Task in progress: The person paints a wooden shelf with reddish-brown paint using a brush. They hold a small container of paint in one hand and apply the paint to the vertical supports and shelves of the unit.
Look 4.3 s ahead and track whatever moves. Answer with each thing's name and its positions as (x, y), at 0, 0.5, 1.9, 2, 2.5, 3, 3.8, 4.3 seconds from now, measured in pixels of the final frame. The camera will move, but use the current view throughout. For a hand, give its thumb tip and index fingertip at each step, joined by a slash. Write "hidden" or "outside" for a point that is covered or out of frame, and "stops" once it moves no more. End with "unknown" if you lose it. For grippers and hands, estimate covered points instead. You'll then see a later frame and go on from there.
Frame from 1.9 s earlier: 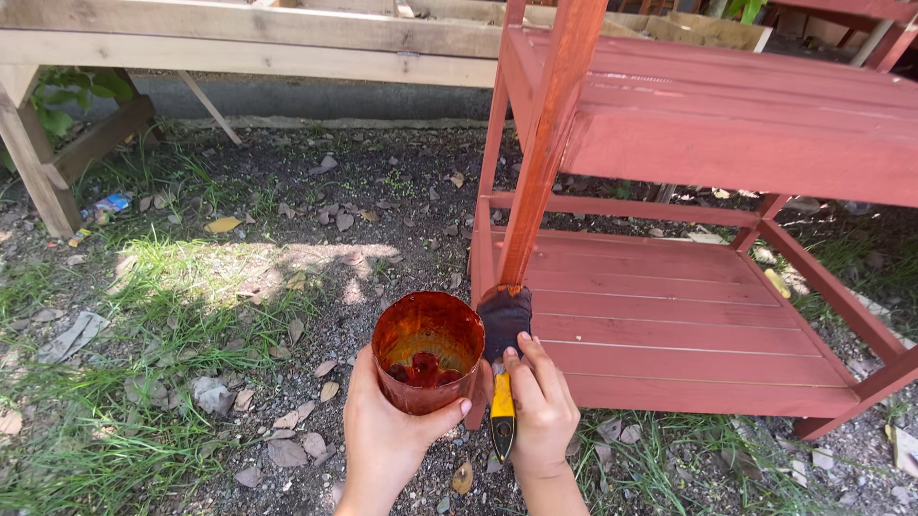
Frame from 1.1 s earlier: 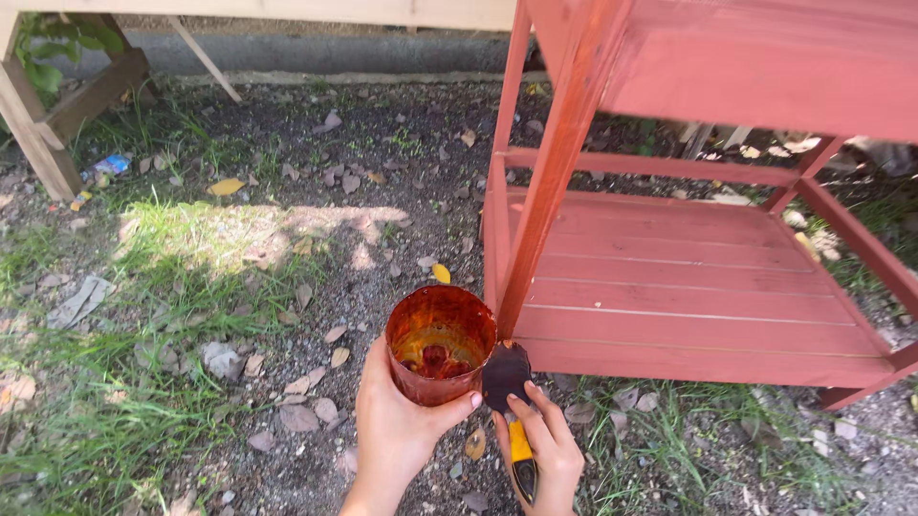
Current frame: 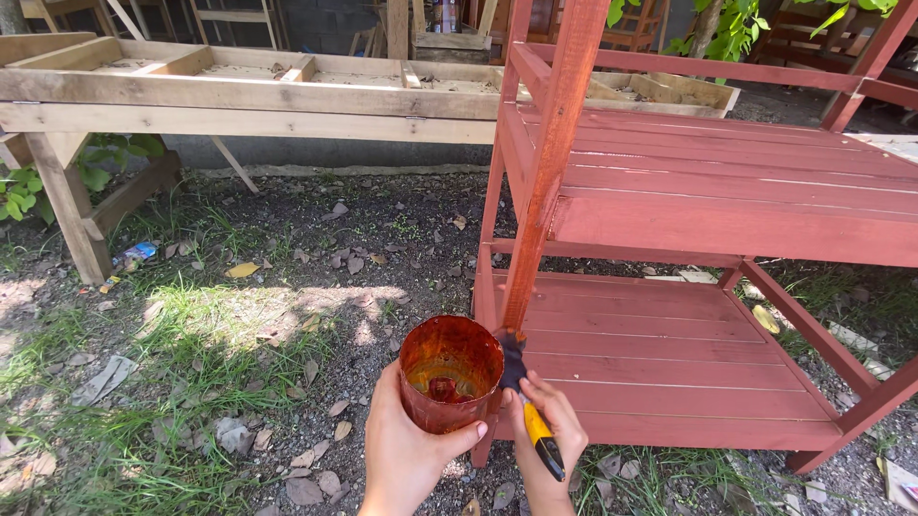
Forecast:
small paint cup: (450, 373) (462, 425) (473, 474) (466, 442) (479, 281) (479, 295) (463, 308) (436, 335)
yellow-handled paintbrush: (528, 403) (608, 461) outside (570, 497) (605, 328) (579, 291) (591, 274) (554, 315)
left hand: (482, 424)/(422, 352) (480, 478)/(420, 397) (491, 512)/(427, 433) (493, 487)/(425, 405) (516, 333)/(436, 266) (509, 350)/(433, 278) (493, 358)/(417, 290) (468, 382)/(398, 314)
right hand: (515, 397)/(525, 381) (598, 455)/(601, 447) outside/(548, 492) (551, 489)/(562, 467) (581, 311)/(603, 289) (557, 281)/(577, 265) (569, 261)/(588, 239) (535, 301)/(551, 286)

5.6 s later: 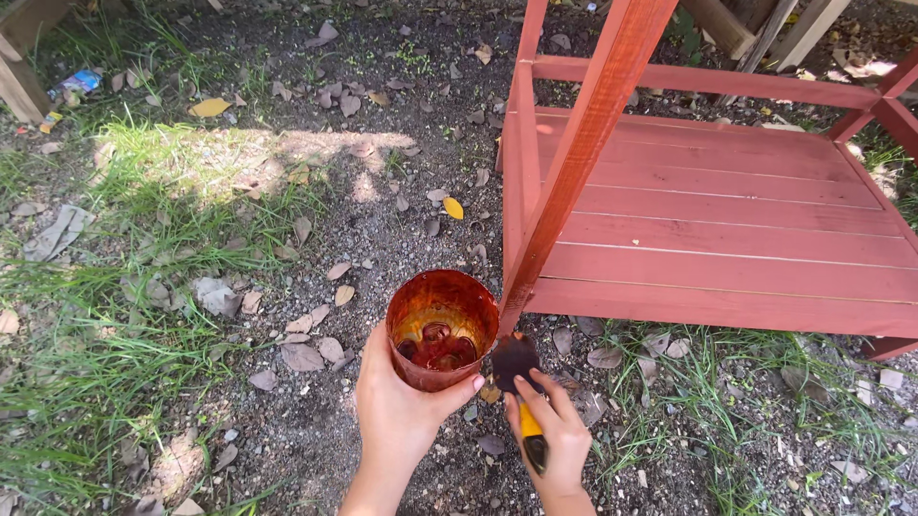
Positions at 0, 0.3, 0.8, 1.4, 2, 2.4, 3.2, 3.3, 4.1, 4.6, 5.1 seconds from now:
small paint cup: (442, 328) (440, 345) (439, 343) (455, 350) (457, 359) (462, 355) (469, 354) (472, 350) (452, 347) stops
yellow-handled paintbrush: (525, 400) (524, 400) (531, 354) (580, 352) (547, 373) (559, 362) (569, 360) (563, 368) (557, 370) (538, 373) (539, 358)
left hand: (478, 378)/(410, 316) (478, 393)/(412, 333) (472, 395)/(410, 334) (487, 400)/(425, 336) (492, 408)/(427, 346) (497, 405)/(435, 344) (503, 405)/(438, 337) (504, 402)/(442, 336) (489, 392)/(429, 335) (478, 396)/(411, 338) (482, 393)/(420, 334)
right hand: (513, 399)/(522, 380) (510, 395)/(517, 378) (514, 345)/(520, 330) (566, 337)/(572, 329) (528, 343)/(543, 350) (534, 330)/(549, 339) (544, 326)/(556, 339) (539, 326)/(556, 327) (531, 340)/(547, 350) (518, 353)/(537, 359) (534, 352)/(546, 342)

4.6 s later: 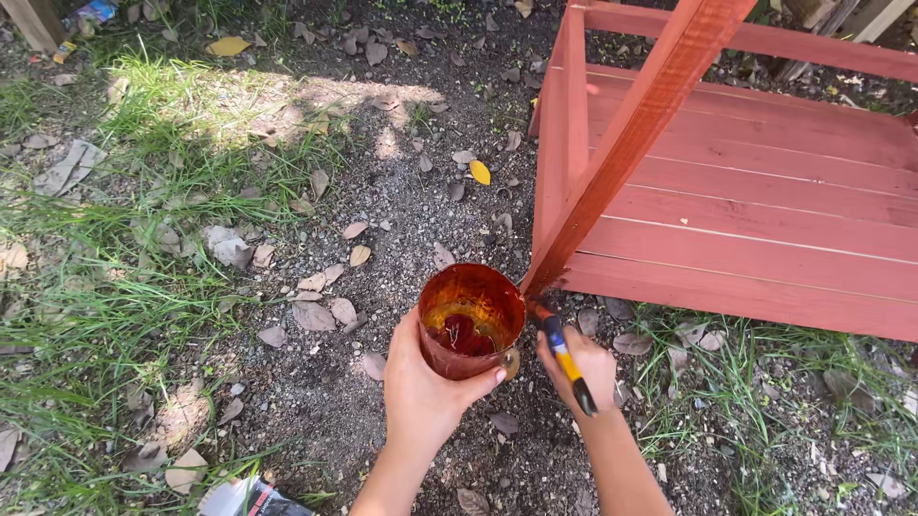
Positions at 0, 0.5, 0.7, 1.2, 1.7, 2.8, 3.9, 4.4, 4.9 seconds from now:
small paint cup: (470, 320) (475, 318) (479, 318) (473, 315) (495, 320) (605, 104) outside outside outside
yellow-handled paintbrush: (561, 354) (563, 338) (549, 348) (588, 328) (574, 328) outside hidden outside (642, 209)
left hand: (500, 373)/(430, 306) (504, 371)/(441, 302) (511, 370)/(449, 302) (508, 370)/(440, 300) (528, 383)/(452, 299) (666, 249)/(513, 68) (838, 59)/outside (721, 3)/outside outside
right hand: (541, 331)/(561, 339) (557, 331)/(572, 322) (539, 339)/(556, 324) (560, 311)/(587, 312) (557, 318)/(584, 309) outside unknown

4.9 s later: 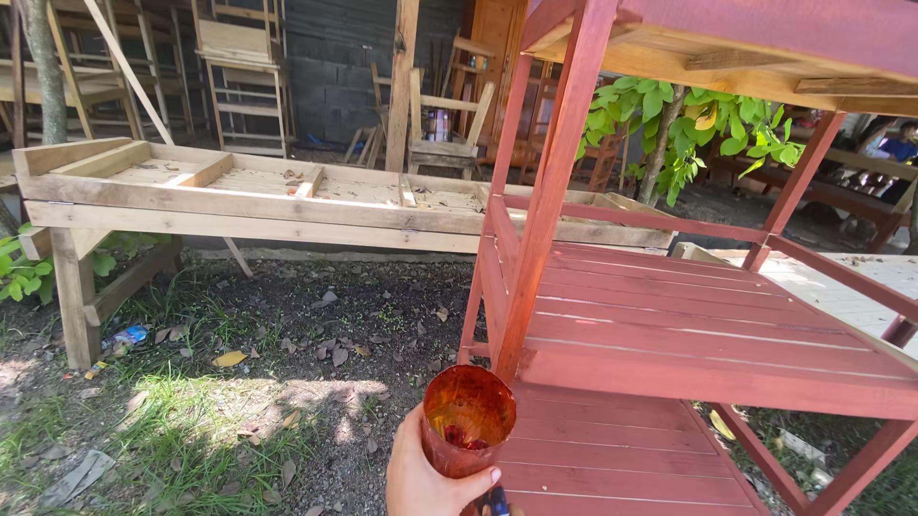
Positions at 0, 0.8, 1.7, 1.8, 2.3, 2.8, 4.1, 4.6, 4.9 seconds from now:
small paint cup: (468, 419) (647, 270) outside outside (581, 45) (526, 43) outside outside outside
yellow-handled paintbrush: (496, 502) (821, 281) outside outside (709, 12) (611, 111) outside outside outside
left hand: (493, 467)/(428, 399) (659, 278)/(558, 245) outside outside (659, 81)/(480, 21) (594, 64)/(438, 30) outside outside outside
right hand: (513, 451)/(524, 458) (790, 241)/(780, 254) outside outside (690, 17)/(718, 4) (624, 98)/(625, 87) outside outside outside

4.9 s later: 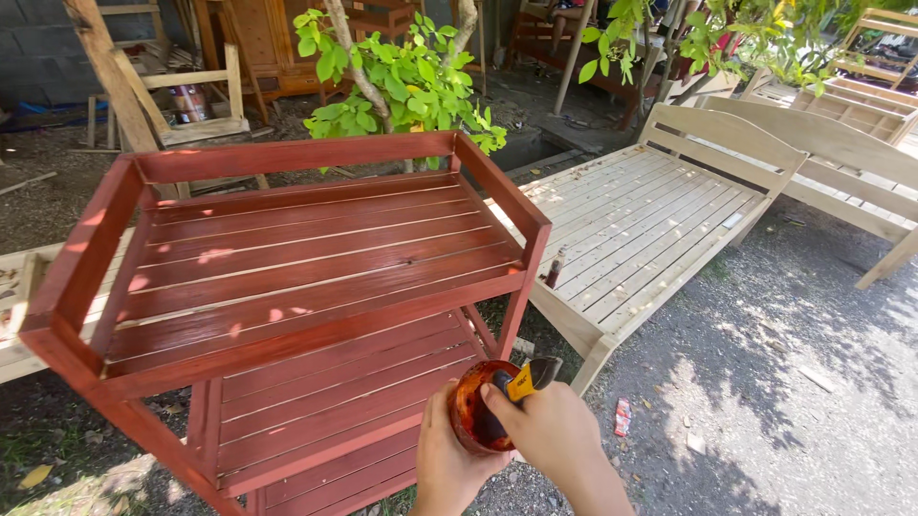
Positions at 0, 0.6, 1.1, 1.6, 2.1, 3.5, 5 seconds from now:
small paint cup: (483, 407) (463, 401) (366, 391) (413, 372) (417, 384) (313, 336) (307, 217)
yellow-handled paintbrush: (516, 388) (483, 394) (385, 384) (432, 366) (433, 374) (334, 329) (323, 215)
red wooden shelf unit: (330, 358) (330, 358) (330, 358) (330, 358) (330, 358) (354, 288) (333, 243)
left hand: (508, 453)/(457, 378) (480, 440)/(433, 381) (389, 427)/(329, 381) (441, 398)/(380, 361) (450, 394)/(384, 383) (339, 338)/(277, 333) (332, 223)/(285, 210)
right hand: (486, 393)/(511, 412) (510, 376)/(537, 400) (442, 347)/(434, 379) (477, 342)/(472, 364) (452, 346)/(436, 328) (401, 267)/(414, 256) (355, 174)/(366, 170)

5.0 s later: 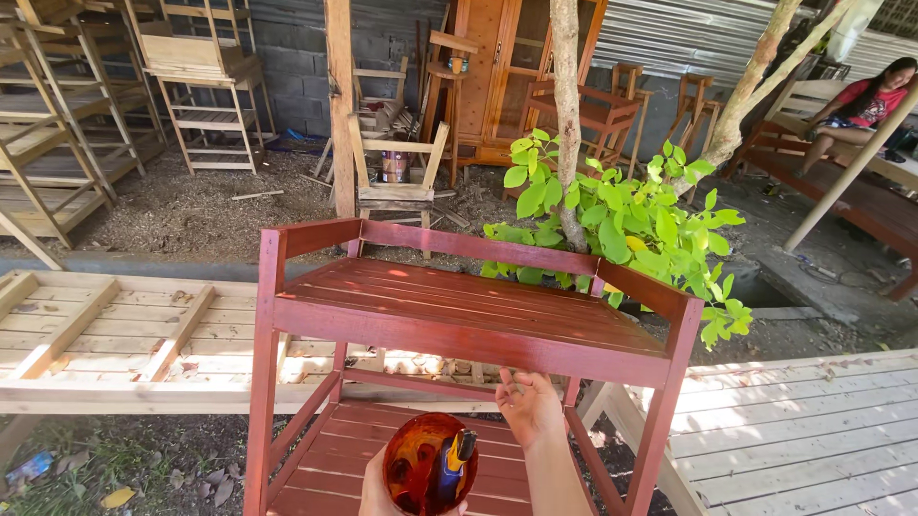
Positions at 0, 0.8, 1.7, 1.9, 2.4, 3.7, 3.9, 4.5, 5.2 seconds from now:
small paint cup: (429, 463) (485, 493) outside outside outside outside outside outside outside
yellow-handled paintbrush: (452, 466) (511, 495) outside outside outside outside outside outside outside
red wooden shelf unit: (459, 416) (444, 455) stops
left hand: (459, 498)/(405, 428) outside/(449, 459) outside outside outside outside outside outside outside
right hand: (521, 378)/(537, 363) (533, 504)/(538, 440) outside outside outside outside outside outside outside

